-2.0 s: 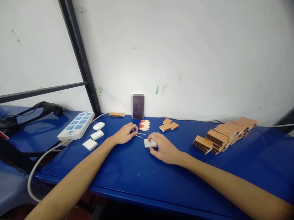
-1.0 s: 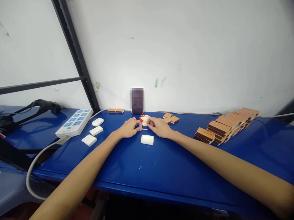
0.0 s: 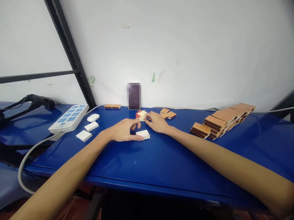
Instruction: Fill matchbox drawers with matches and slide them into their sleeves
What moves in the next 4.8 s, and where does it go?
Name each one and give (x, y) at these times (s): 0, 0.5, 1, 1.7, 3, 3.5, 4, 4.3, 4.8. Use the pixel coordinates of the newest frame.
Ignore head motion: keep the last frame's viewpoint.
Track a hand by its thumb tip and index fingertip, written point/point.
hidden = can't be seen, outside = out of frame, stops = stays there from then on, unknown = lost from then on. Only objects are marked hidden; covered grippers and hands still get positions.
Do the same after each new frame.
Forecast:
white matchbox drawer: (143, 135) (135, 124) (134, 120) (136, 119) (135, 121) (137, 127) (136, 128) (136, 127) (136, 126)
left hand: (144, 139)/(139, 131) (135, 129)/(135, 122) (134, 123)/(134, 116) (136, 124)/(136, 117) (133, 125)/(137, 117) (136, 131)/(139, 124) (134, 132)/(137, 124) stops

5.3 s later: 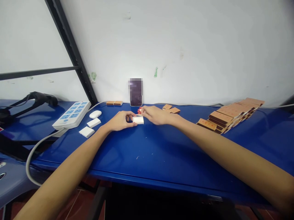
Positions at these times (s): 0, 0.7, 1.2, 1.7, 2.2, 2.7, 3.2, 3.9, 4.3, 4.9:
right hand: (142, 113)/(144, 117) (142, 119)/(142, 121) (142, 116)/(142, 118) (146, 116)/(144, 118) (145, 116)/(143, 118) (144, 117)/(143, 118) (145, 115)/(147, 119) stops

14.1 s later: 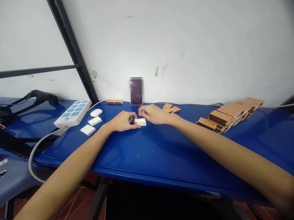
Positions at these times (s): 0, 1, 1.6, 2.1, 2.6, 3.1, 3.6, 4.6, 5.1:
left hand: (141, 127)/(136, 122) (142, 128)/(140, 114) (140, 126)/(134, 122) (141, 126)/(134, 122) (141, 126)/(135, 122) (142, 128)/(136, 121) (143, 127)/(140, 117) (143, 129)/(141, 116) (141, 127)/(136, 121)
right hand: (142, 114)/(143, 118) (144, 116)/(142, 116) (146, 117)/(147, 120) (141, 118)/(143, 121) (144, 114)/(147, 118) (148, 113)/(147, 114) (146, 114)/(146, 116) (144, 115)/(144, 117) (144, 114)/(147, 118)

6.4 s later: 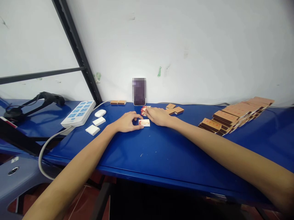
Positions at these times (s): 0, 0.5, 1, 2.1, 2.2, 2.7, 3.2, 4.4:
left hand: (145, 127)/(143, 121) (144, 127)/(141, 121) (144, 126)/(139, 122) (137, 118)/(142, 116) (137, 118)/(143, 116) (137, 119)/(142, 115) (138, 119)/(142, 114) (138, 118)/(138, 117)
right hand: (146, 113)/(147, 114) (147, 114)/(150, 116) (145, 121)/(146, 124) (148, 114)/(149, 115) (148, 114)/(149, 116) (148, 117)/(151, 120) (148, 123)/(150, 124) (148, 118)/(150, 120)

